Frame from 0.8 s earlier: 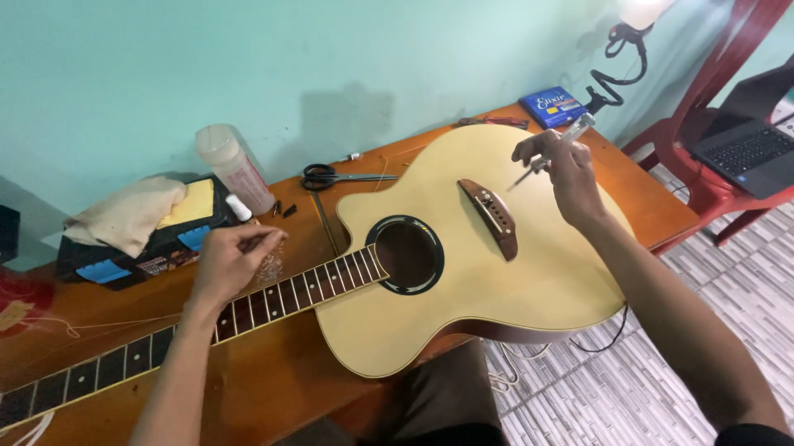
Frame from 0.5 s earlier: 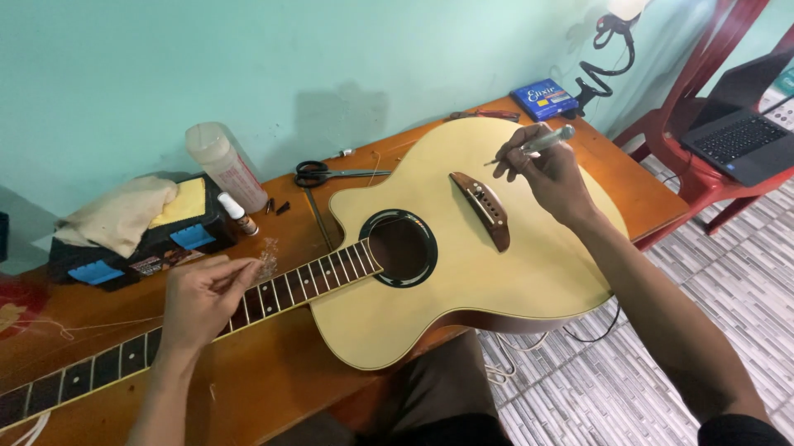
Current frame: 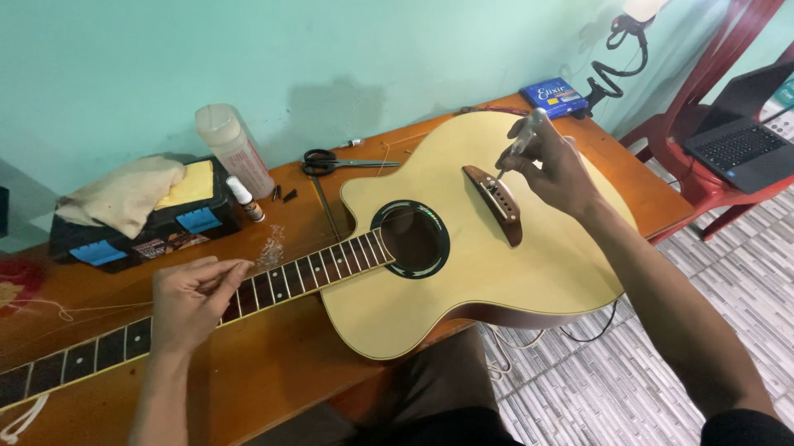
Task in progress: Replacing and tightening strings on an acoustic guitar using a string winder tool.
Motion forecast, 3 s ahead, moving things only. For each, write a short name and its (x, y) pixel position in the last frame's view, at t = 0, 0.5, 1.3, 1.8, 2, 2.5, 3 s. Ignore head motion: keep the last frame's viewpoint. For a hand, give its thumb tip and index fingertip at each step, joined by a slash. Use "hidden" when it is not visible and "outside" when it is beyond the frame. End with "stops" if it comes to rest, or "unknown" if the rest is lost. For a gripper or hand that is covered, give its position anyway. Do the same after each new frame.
clear-handled screwdriver: (520, 142) (498, 155) (479, 157) (474, 159) (472, 166) (457, 181) (439, 203)
right hand: (502, 161)/(510, 137) (486, 172)/(506, 152) (472, 171)/(488, 156) (470, 176)/(484, 158) (468, 183)/(482, 162) (462, 194)/(445, 171) (456, 200)/(445, 193)

